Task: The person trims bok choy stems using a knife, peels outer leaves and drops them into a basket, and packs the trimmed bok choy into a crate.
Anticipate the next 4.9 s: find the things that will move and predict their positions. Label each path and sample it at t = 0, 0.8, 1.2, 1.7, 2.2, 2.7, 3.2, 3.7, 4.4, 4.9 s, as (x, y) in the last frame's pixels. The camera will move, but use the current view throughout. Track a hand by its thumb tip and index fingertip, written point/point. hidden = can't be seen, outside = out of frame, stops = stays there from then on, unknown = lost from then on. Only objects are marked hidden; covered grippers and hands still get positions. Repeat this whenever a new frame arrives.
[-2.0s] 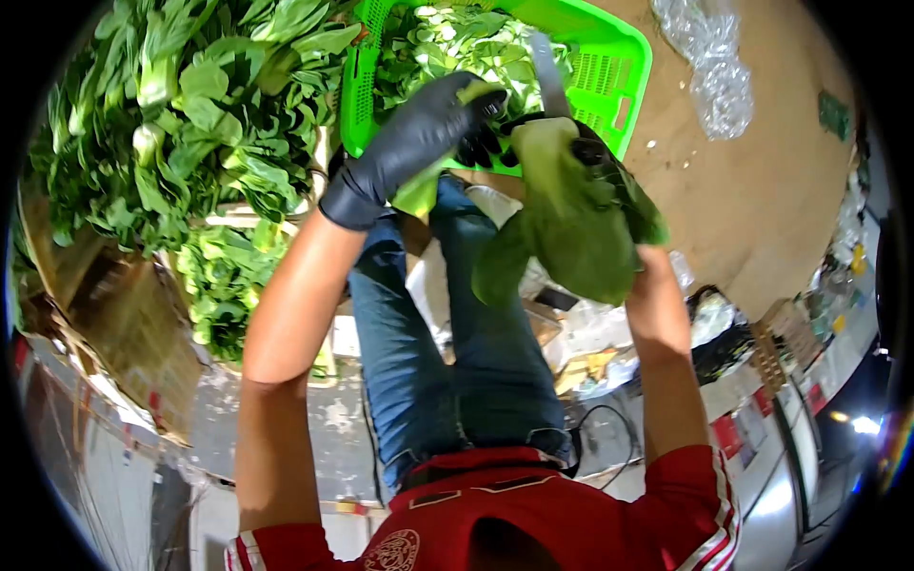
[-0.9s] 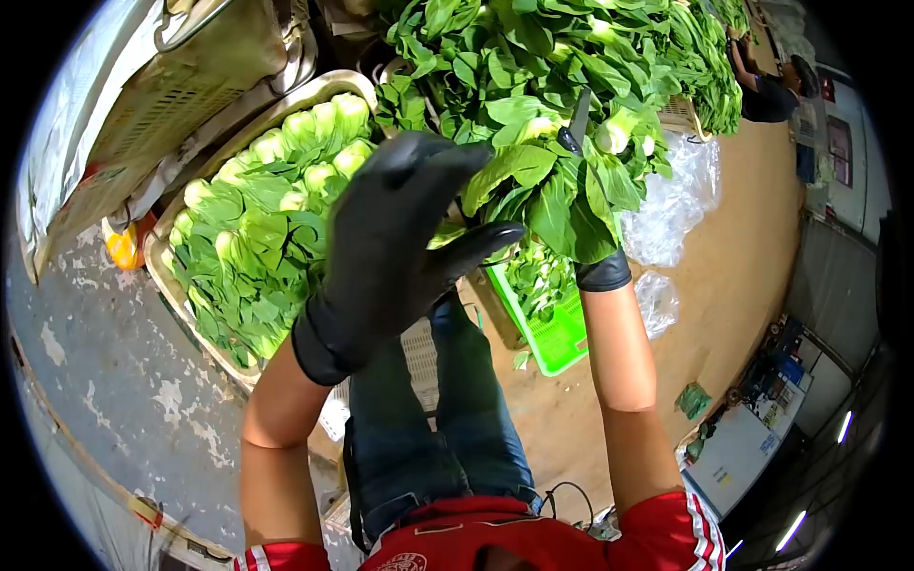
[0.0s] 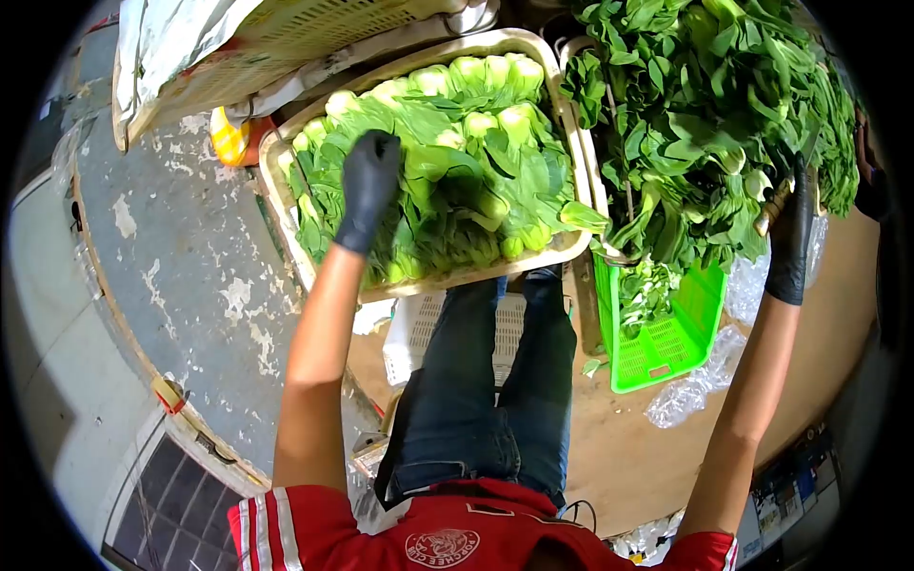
steel knife: (805, 154) (699, 310) (649, 351) (708, 391) (734, 399) (724, 396) (732, 404) (738, 407) (745, 412) (735, 393)
bok choy head: hidden (402, 187) (641, 331) (718, 402) (704, 405) (695, 417) (700, 413) (703, 384) (701, 351) (702, 317)
left hand: (412, 146)/(403, 145) (417, 186)/(393, 169) (641, 353)/(653, 298) (706, 421)/(730, 386) (725, 403)/(735, 374) (710, 397)/(717, 386) (723, 404)/(719, 383) (727, 382)/(717, 373) (733, 340)/(727, 327) (735, 293)/(727, 289)
right hand: (803, 162)/(789, 149) (682, 315)/(677, 316) (662, 360)/(672, 356) (695, 392)/(697, 387) (719, 405)/(728, 400) (710, 414)/(716, 392) (718, 413)/(720, 395) (729, 406)/(725, 399) (728, 404)/(731, 400) (721, 392)/(718, 393)

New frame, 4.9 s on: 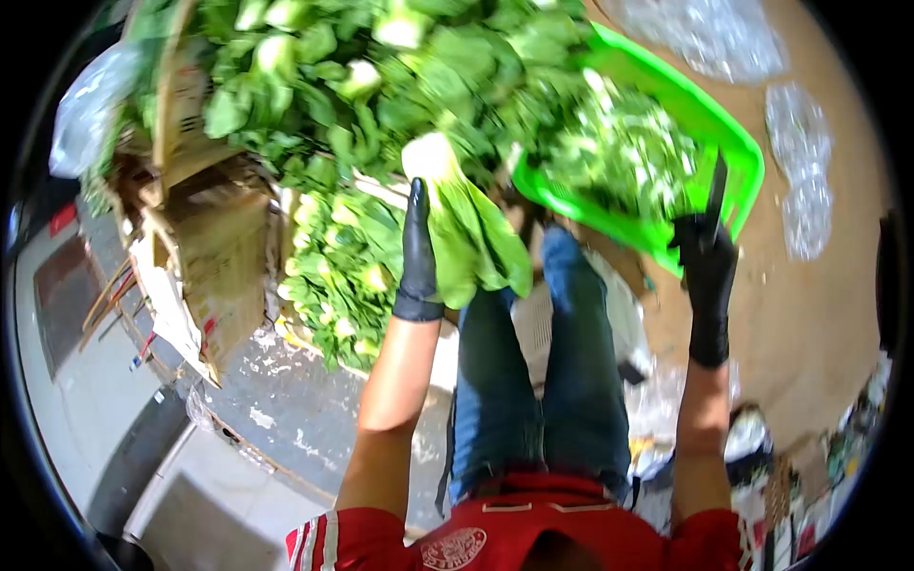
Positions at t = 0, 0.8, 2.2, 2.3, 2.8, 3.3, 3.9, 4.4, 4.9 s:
steel knife: (714, 200) (592, 191) (372, 344) (387, 329) (705, 216) (731, 214) (737, 181) (436, 224) (356, 291)
bok choy head: (460, 217) (216, 47) hidden hidden hidden hidden hidden hidden hidden
bok choy head: hidden hidden (341, 336) (375, 317) (634, 260) (670, 267) (727, 280) (450, 295) hidden
left hand: (406, 180)/(442, 164) (265, 203)/(259, 197) (352, 341)/(332, 315) (387, 330)/(365, 294) (653, 282)/(639, 216) (702, 259)/(698, 218) (657, 170)/(649, 161) (376, 340)/(369, 336) (373, 345)/(367, 349)
right hand: (682, 225)/(683, 228) (576, 225)/(587, 227) (386, 334)/(379, 323) (405, 322)/(405, 309) (681, 247)/(689, 234) (719, 250)/(718, 228) (735, 233)/(707, 214) (439, 264)/(447, 241) (355, 302)/(362, 293)

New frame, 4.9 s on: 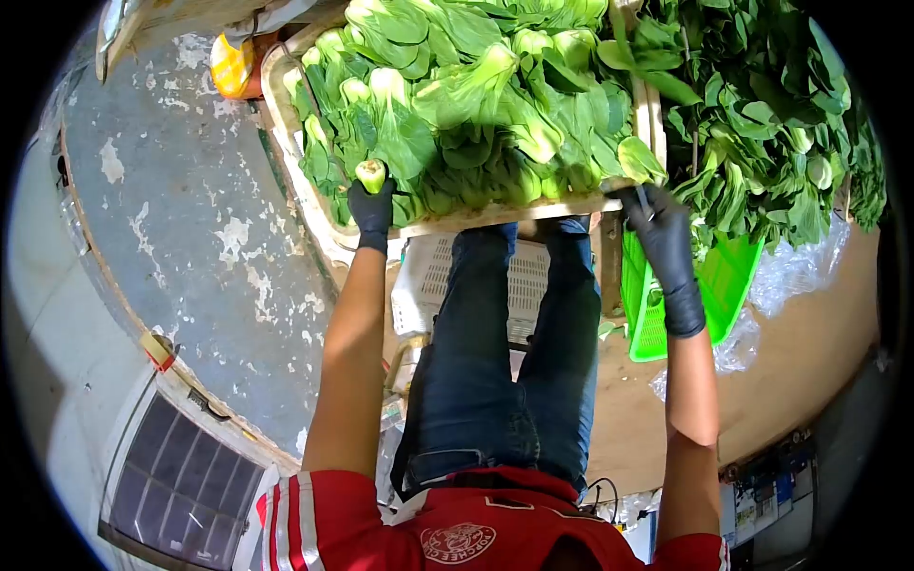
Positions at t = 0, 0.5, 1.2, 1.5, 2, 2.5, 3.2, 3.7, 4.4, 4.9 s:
steel knife: (641, 197) (693, 333) (747, 385) (743, 380) (745, 375) (755, 321) (728, 338) (731, 352) (746, 380) (754, 380)
bok choy head: (371, 177) (694, 317) (718, 380) (717, 399) (751, 400) (707, 105) hidden hidden hidden hidden
bok choy head: hidden hidden hidden hidden hidden hidden (659, 261) (697, 366) (690, 362) (694, 383)
left hand: (393, 182)/(373, 177) (691, 341)/(707, 304) (735, 393)/(743, 376) (735, 389)/(738, 376) (723, 396)/(730, 370) (631, 181)/(639, 138) (734, 328)/(749, 264) (732, 403)/(755, 372) (725, 399)/(744, 369) (743, 375)/(743, 363)
right hand: (622, 199)/(629, 199) (703, 343)/(713, 343) (735, 401)/(739, 384) (732, 400)/(733, 384) (729, 393)/(733, 376) (737, 342)/(739, 325) (740, 342)/(743, 350) (721, 366)/(718, 368) (733, 396)/(736, 381) (740, 393)/(737, 377)

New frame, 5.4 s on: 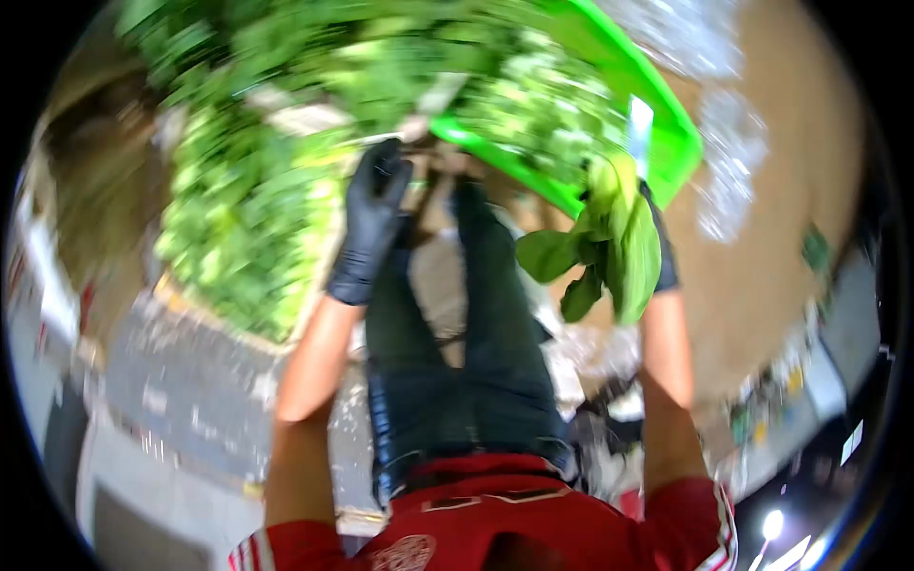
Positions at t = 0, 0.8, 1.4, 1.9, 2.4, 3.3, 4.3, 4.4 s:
steel knife: (638, 136) (356, 261) (566, 220) (679, 198) (734, 196) (575, 115) hidden hidden
bok choy head: (611, 236) (264, 117) stops
bok choy head: hidden (241, 225) (528, 222) (601, 218) (689, 268) (611, 234) (471, 184) (452, 206)
left hand: (407, 169)/(393, 148) (234, 242)/(215, 229) (566, 235)/(566, 187) (660, 211)/(653, 170) (674, 176)/(681, 147) (372, 194)/(363, 168) (517, 419)/(527, 394) (585, 410)/(593, 386)
right hand: (633, 188)/(605, 177) (360, 264)/(379, 266) (590, 226)/(598, 224) (656, 224)/(666, 197) (724, 227)/(694, 204) (575, 159)/(530, 156) (452, 171)/(412, 169) (438, 180)/(406, 181)

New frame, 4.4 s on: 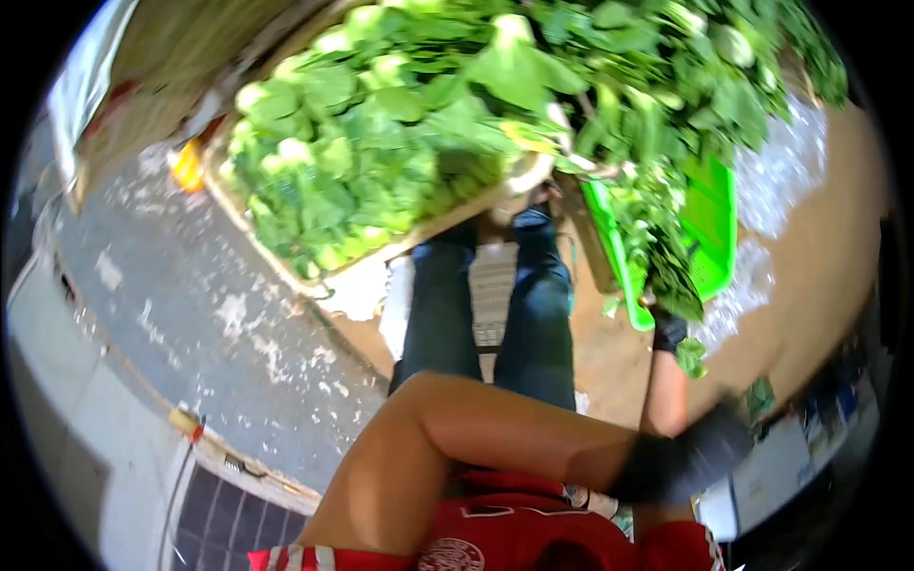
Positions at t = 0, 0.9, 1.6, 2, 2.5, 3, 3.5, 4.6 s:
steel knife: hidden (645, 256) (678, 323) (738, 329) (750, 343) (765, 340) (664, 224) (668, 312)
bok choy head: (664, 264) (490, 119) stops
bok choy head: hidden (255, 102) (686, 293) (738, 339) (724, 345) (725, 375) (606, 271) hidden
left hand: (700, 427)/(711, 412) (268, 85)/(270, 96) (671, 332)/(697, 260) (727, 359)/(753, 310) (746, 337)/(739, 322) (739, 298)/(743, 269) (387, 138)/(373, 128) (659, 312)/(679, 261)
right hand: (678, 247)/(644, 227) (625, 264)/(615, 272) (692, 328)/(706, 330) (715, 343)/(719, 328) (741, 343)/(745, 331) (751, 363)/(742, 342) (634, 242)/(629, 227) (689, 318)/(699, 317)

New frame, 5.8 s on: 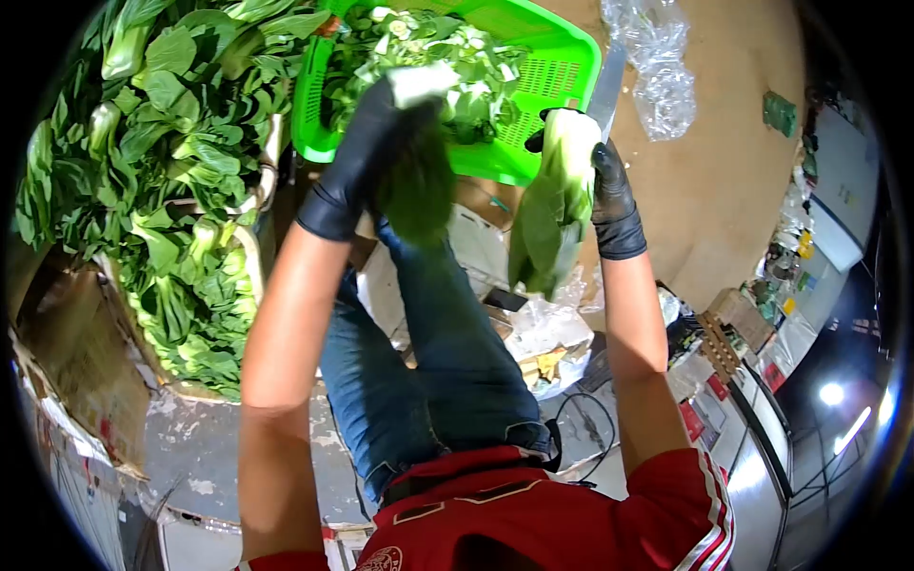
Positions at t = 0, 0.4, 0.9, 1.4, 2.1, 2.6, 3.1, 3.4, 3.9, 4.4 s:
steel knife: (606, 93) (512, 82) (162, 290) (170, 297) (133, 295) (165, 324) (197, 349) (194, 357) (206, 343) (223, 324)
bok choy head: (557, 197) (490, 195) (198, 338) (202, 338) (158, 309) hidden hidden hidden hidden hidden
bok choy head: hidden hidden (151, 338) (187, 321) (153, 305) (163, 276) stops
metal wire crate handle: hidden hidden hidden (203, 402) (203, 402) (203, 402) (216, 377) (231, 409) (207, 420) hidden
left hand: (443, 105)/(429, 85) (389, 180)/(370, 148) (207, 362)/(200, 360) (184, 348)/(175, 338) (153, 382)/(138, 382) (154, 437)/(149, 426) (268, 387)/(270, 388) (276, 415)/(281, 411) (192, 368)/(193, 373) (189, 355)/(193, 365)
right hand: (592, 147)/(548, 115) (502, 135)/(480, 128) (175, 323)/(173, 294) (183, 327)/(183, 305) (150, 314)/(149, 291) (183, 327)/(194, 326) (213, 362)/(227, 357) (210, 370)/(222, 366) (223, 361)/(235, 361) (238, 346)/(250, 351)

